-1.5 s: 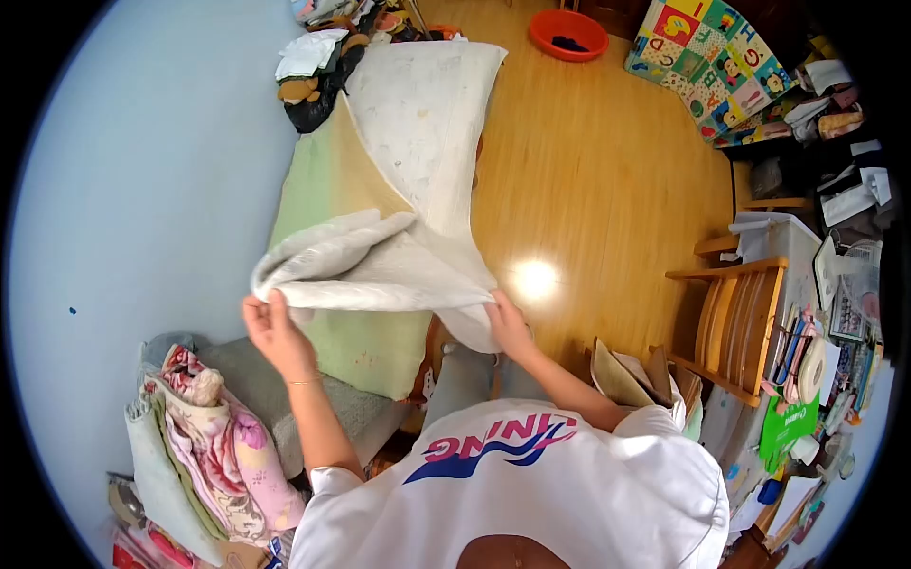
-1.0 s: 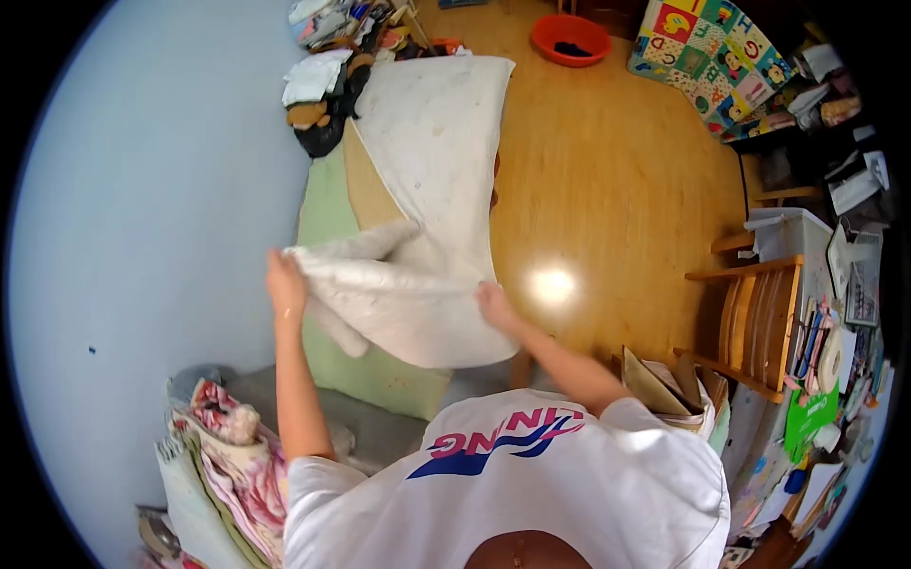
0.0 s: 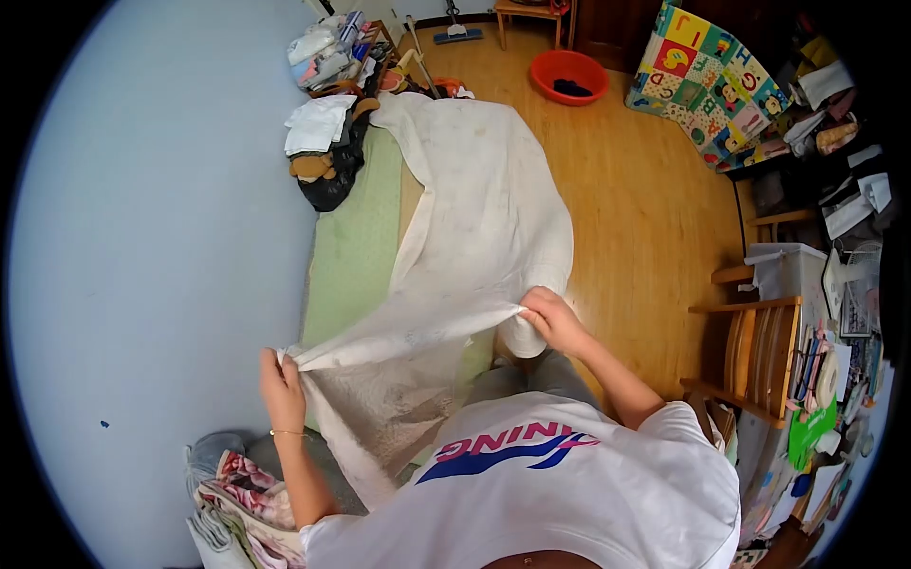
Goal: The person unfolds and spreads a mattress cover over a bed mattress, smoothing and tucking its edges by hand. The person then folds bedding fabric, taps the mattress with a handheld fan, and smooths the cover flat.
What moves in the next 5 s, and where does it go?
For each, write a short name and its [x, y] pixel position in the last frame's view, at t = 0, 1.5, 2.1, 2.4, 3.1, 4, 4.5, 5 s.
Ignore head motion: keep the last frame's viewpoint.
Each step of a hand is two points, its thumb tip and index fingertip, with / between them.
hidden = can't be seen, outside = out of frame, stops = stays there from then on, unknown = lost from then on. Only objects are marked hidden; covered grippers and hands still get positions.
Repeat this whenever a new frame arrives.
white quilted mattress cover: [455, 270] [363, 239] [383, 233] [414, 274] [395, 276] [295, 216] [291, 264] [399, 348]
left hand: [286, 357]/[281, 364] [289, 241]/[287, 236] [330, 146]/[309, 134] [411, 251]/[341, 175] [325, 227]/[329, 207] [42, 203]/[39, 208] [130, 324]/[127, 299] [242, 422]/[240, 409]
right hand: [523, 314]/[524, 311] [494, 100]/[501, 86] [397, 267]/[394, 254] [348, 168]/[360, 160] [417, 273]/[412, 248] unknown

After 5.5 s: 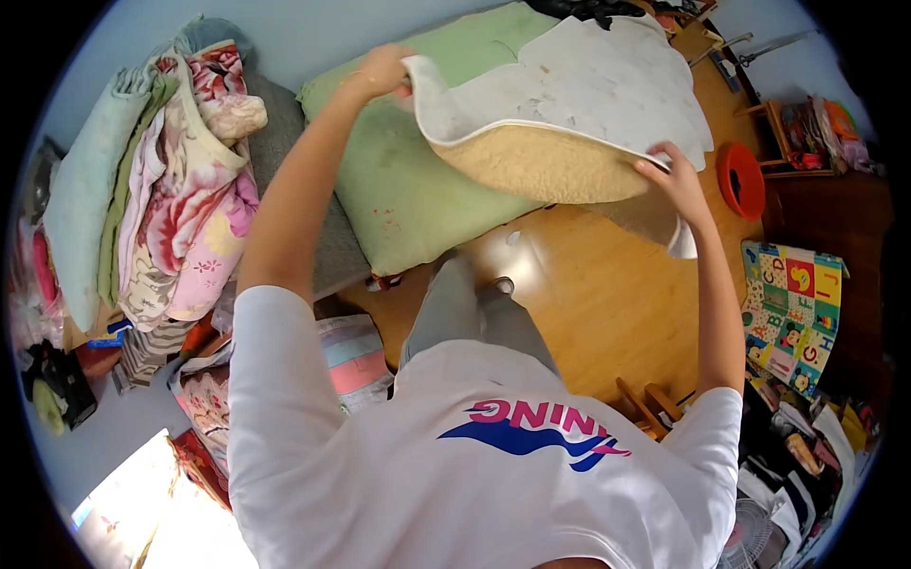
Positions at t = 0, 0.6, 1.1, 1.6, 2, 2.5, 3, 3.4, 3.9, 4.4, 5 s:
white quilted mattress cover: [569, 121] [566, 72] [580, 98] [583, 95] [574, 100] [557, 90] [541, 77] stops
light green bed pad: [420, 171] [420, 171] [420, 171] [420, 171] [420, 171] [420, 171] [420, 171] [420, 171] [420, 171] [434, 157] [462, 164]
left hand: [406, 69]/[422, 65] [394, 148]/[394, 142] [395, 135]/[393, 130] [392, 140]/[392, 139] [463, 200]/[466, 197] [457, 151]/[462, 148] [414, 44]/[412, 40] [415, 41]/[413, 41] [487, 203]/[491, 204] [311, 99]/[299, 101] [372, 114]/[365, 116]
right hand: [633, 163]/[648, 155] [658, 59]/[659, 64] [599, 155]/[600, 151] [606, 146]/[607, 140] [584, 124]/[587, 120] [514, 83]/[519, 81] [481, 92]/[485, 82] stops

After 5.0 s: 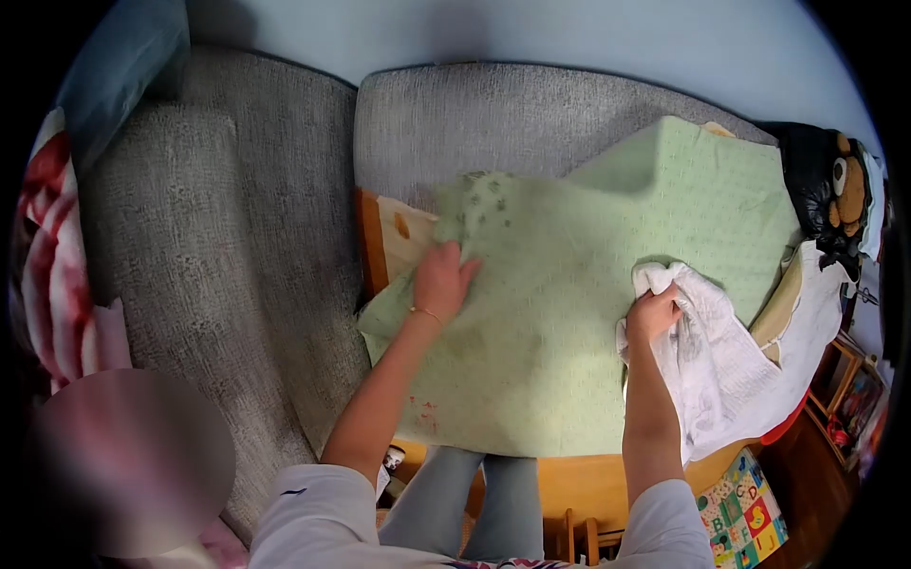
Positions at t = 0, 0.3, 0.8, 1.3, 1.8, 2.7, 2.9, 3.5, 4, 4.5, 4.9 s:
white quilted mattress cover: [733, 363] [734, 371] [737, 387] [745, 426] [726, 405] [715, 382] [727, 379] [721, 370] [717, 359] [711, 366] [700, 379]
light green bed pad: [555, 292] [567, 306] [573, 312] [536, 238] [535, 232] [566, 219] [562, 203] [557, 207] [533, 236] [515, 254] [512, 261]
left hand: [474, 264]/[458, 261] [521, 338]/[505, 329] [510, 387]/[517, 364] [312, 57]/[331, 34] [420, 111]/[397, 76] [657, 116]/[651, 94] [652, 87]/[641, 71] [661, 114]/[665, 89] [614, 142]/[610, 100] [348, 245]/[333, 241] [384, 315]/[362, 297]
right hand: [657, 289]/[672, 284] [653, 285]/[671, 280] [666, 307]/[678, 297] [669, 417]/[673, 407] [601, 401]/[610, 381] [569, 355]/[586, 332] [598, 367]/[619, 345] [600, 320]/[609, 291] [611, 316]/[625, 291] [622, 307]/[636, 290] [624, 305]/[638, 289]

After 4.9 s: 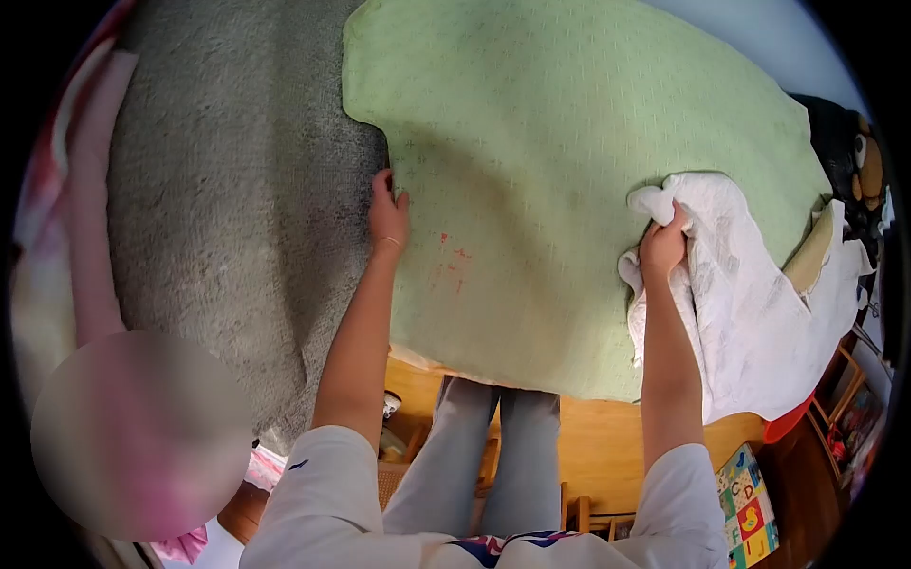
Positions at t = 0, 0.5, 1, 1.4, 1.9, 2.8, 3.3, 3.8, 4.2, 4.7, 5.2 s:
white quilted mattress cover: [740, 306] [750, 363] [731, 417] [701, 467] [591, 412] [618, 299] [589, 253] [575, 207] [556, 191] [573, 157] [574, 169]
light green bed pad: [541, 178] [544, 207] [535, 231] [525, 235] [448, 360] [754, 79] stops
left hand: [404, 194]/[382, 174] [402, 302]/[373, 286] [400, 343]/[388, 334] [390, 358]/[387, 354] [395, 351]/[399, 335] [374, 338]/[361, 333] [407, 99]/[405, 74] [357, 28]/[345, 29] [417, 19]/[368, 7] [440, 13]/[386, 11] [419, 17]/[396, 17]
right hand: [661, 217]/[675, 201] [677, 272]/[681, 254] [687, 351]/[696, 330] [687, 387]/[696, 361] [368, 336]/[385, 277] [642, 301]/[644, 287] [702, 147]/[708, 120] [718, 87]/[724, 82] [691, 62]/[705, 58] [662, 52]/[678, 34] [653, 56]/[667, 39]

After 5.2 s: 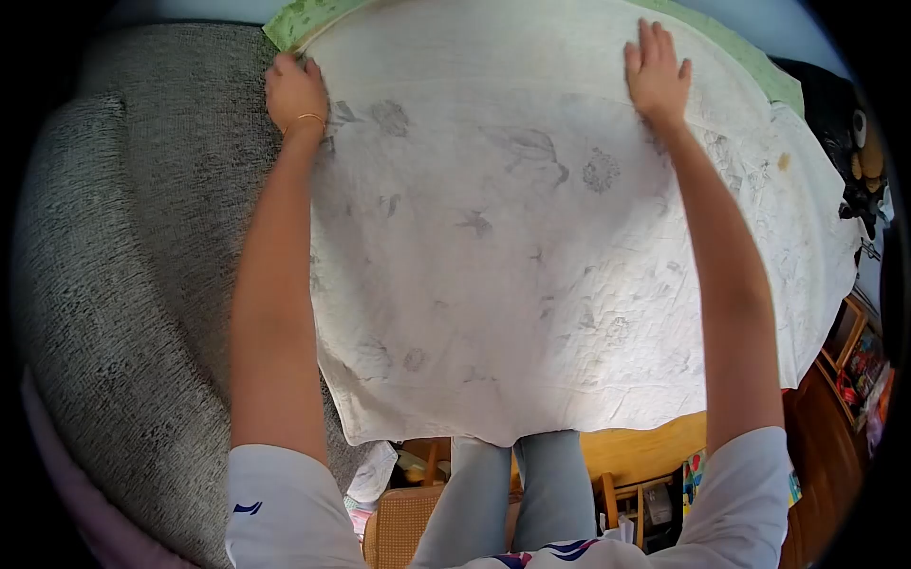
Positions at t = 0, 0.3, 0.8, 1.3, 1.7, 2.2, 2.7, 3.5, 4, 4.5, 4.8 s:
white quilted mattress cover: [541, 220] [541, 214] [543, 219] [547, 279] [563, 320] [549, 347] [554, 360] [585, 319] [577, 297] [580, 271] [564, 282]
left hand: [312, 60]/[288, 65] [313, 31]/[302, 20] [293, 71]/[311, 96] [346, 280]/[322, 262] [376, 383]/[355, 363] [395, 395]/[364, 376] [413, 411]/[369, 395] [382, 407]/[385, 387] [378, 405]/[398, 387] [395, 409]/[402, 405] [415, 336]/[378, 314]
right hand: [627, 47]/[642, 21] [615, 59]/[628, 29] [613, 56]/[626, 25] [556, 150]/[580, 108] [504, 366]/[512, 337] [469, 434]/[465, 428] [477, 443]/[473, 445] [477, 450]/[476, 442] [545, 327]/[563, 297] [569, 203]/[589, 161] [567, 158]/[587, 112]

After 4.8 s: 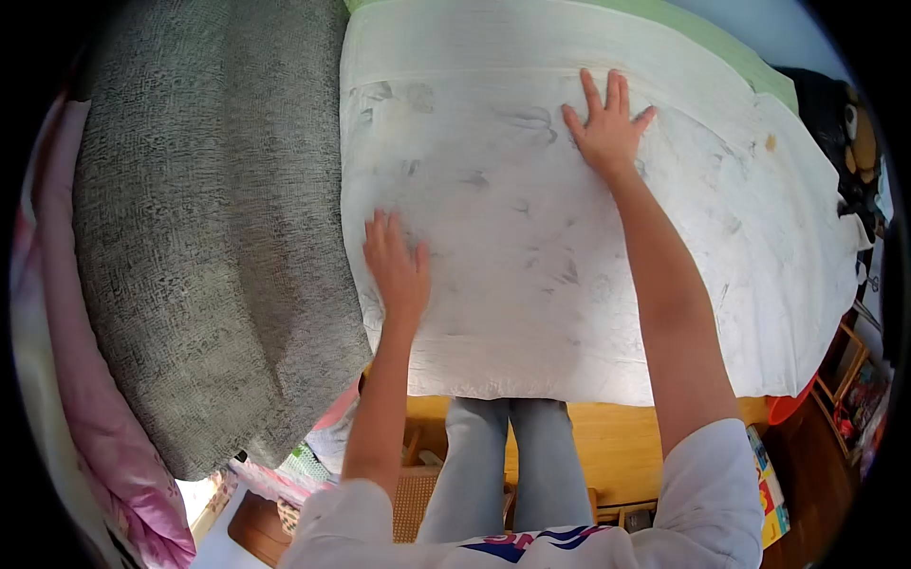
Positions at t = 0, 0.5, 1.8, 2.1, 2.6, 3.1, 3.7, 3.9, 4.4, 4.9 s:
white quilted mattress cover: [562, 206] [549, 167] [576, 139] [577, 100] [630, 117] [678, 158] [674, 185] [678, 203] [690, 263] [705, 292]
left hand: [421, 249]/[391, 221] [385, 88]/[352, 74] [350, 11]/[348, 13] outside [480, 18]/outside [474, 20]/outside [472, 19]/outside [474, 18]/outside [730, 259]/[747, 256] [725, 251]/[743, 249]
right hand: [569, 108]/[586, 73] [569, 50]/[586, 23] outside outside [697, 71]/[710, 62] [739, 143]/[749, 128] [725, 203]/[741, 183] [750, 332]/[763, 340] [684, 311]/[711, 301] [676, 339]/[692, 319]

